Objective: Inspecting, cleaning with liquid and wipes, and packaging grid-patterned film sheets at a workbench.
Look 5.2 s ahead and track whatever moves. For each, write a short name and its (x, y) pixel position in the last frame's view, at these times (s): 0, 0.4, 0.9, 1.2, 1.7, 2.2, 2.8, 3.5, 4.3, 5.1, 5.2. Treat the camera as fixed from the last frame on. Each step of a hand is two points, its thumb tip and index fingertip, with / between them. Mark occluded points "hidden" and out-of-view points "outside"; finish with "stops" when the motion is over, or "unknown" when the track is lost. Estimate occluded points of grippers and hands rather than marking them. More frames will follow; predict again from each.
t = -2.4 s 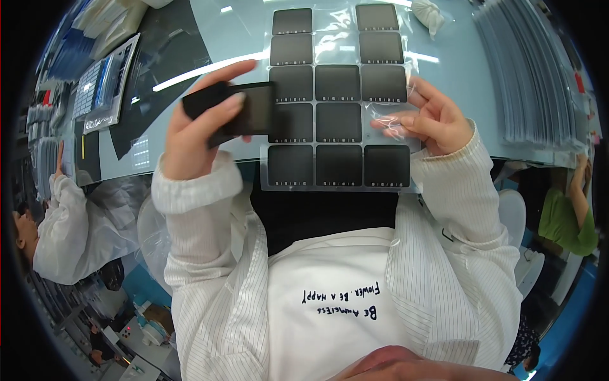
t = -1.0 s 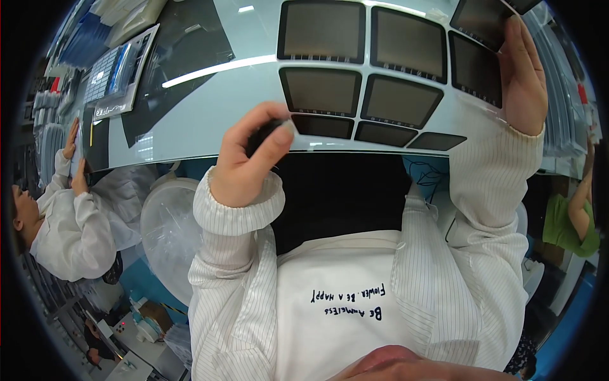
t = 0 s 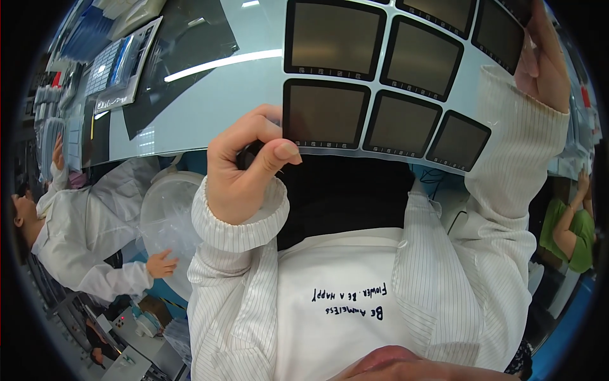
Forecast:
clear film sheet with dark panels and gaps: (433, 8) (421, 9) (383, 12) (378, 11) (385, 13) (377, 38) (374, 56) (377, 58) (372, 62) (367, 69) (370, 68)
small bunch of loose dark film panels: (249, 155) (228, 151) (211, 154) (210, 154) (221, 161) (258, 182) (267, 191) (261, 182) (259, 189) stops
left hand: (296, 149)/(288, 156) (264, 137)/(266, 153) (220, 126)/(235, 139) (214, 128)/(230, 136) (209, 128)/(239, 124) (254, 145)/(264, 175) (276, 157)/(279, 189) (281, 165)/(273, 196) (284, 185)/(275, 206) (288, 185)/(281, 205) (290, 187)/(282, 207)

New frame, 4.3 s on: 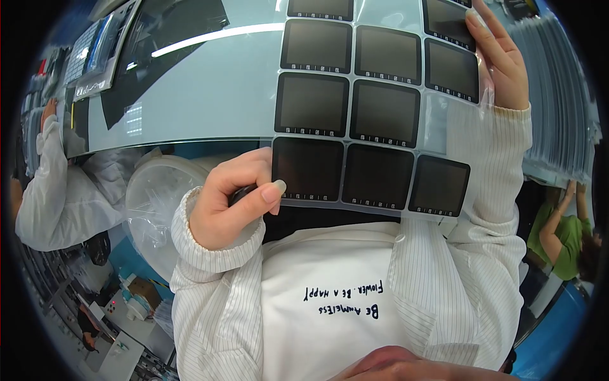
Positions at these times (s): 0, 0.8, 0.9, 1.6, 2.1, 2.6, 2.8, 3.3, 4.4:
clear film sheet with dark panels and gaps: (387, 54) (378, 60) (381, 60) (382, 61) (376, 60) (382, 64) (380, 63) (366, 63) (364, 56)
small bunch of loose dark film panels: (244, 194) (247, 192) (248, 193) (245, 192) (245, 202) (245, 200) (251, 186) (270, 182) (269, 177)
left hand: (273, 191)/(263, 212) (276, 188)/(269, 208) (279, 190)/(270, 209) (278, 195)/(272, 215) (283, 203)/(272, 220) (277, 203)/(268, 224) (283, 185)/(274, 206) (286, 156)/(287, 183) (282, 145)/(285, 176)
right hand: (477, 15)/outside (464, 14)/outside (464, 13)/outside (455, 1)/outside (474, 8)/outside (462, 12)/outside (469, 27)/(458, 11) (470, 55)/(473, 27) (333, 198)/(343, 89)

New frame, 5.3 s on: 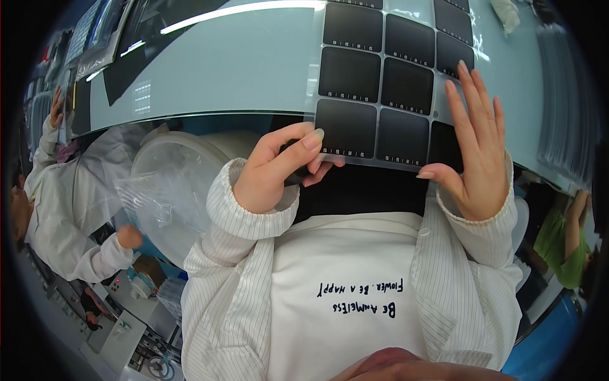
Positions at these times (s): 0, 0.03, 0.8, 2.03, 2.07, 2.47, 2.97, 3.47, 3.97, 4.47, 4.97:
clear film sheet with dark panels and gaps: (410, 40) (410, 40) (397, 22) (358, 5) outside outside outside stops
clear film sheet with full grid of dark panels: hidden hidden hidden hidden hidden hidden hidden (565, 174) (551, 278) (514, 241) (518, 222)
left hand: (315, 132)/(307, 167) (314, 133)/(306, 168) (280, 122)/(300, 158) (153, 125)/(142, 132) (146, 134)/(134, 144) (304, 74)/(277, 23) (280, 49)/(254, 8) (355, 75)/(422, 84) (430, 135)/(436, 77) (466, 185)/(464, 177) (475, 208)/(479, 186)
right hand: (416, 175)/(453, 85) (421, 175)/(458, 86) (437, 124)/(473, 62) (396, 111)/(439, 38) (384, 105)/(429, 30) (322, 18)/outside unknown

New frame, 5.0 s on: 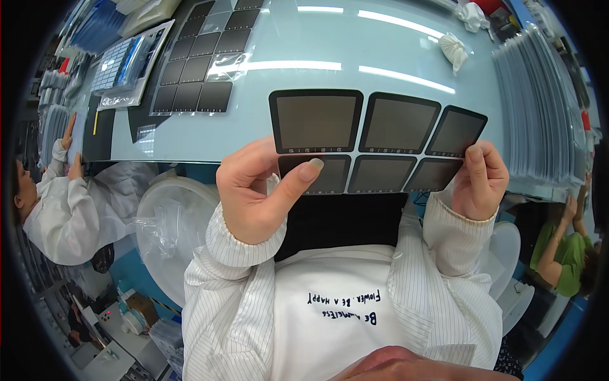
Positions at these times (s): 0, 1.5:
clear film sheet with full grid of dark panels: (379, 179) (356, 186)
left hand: (314, 171)/(314, 155) (250, 157)/(250, 148)
right hand: (469, 150)/(464, 147) (458, 170)/(451, 162)

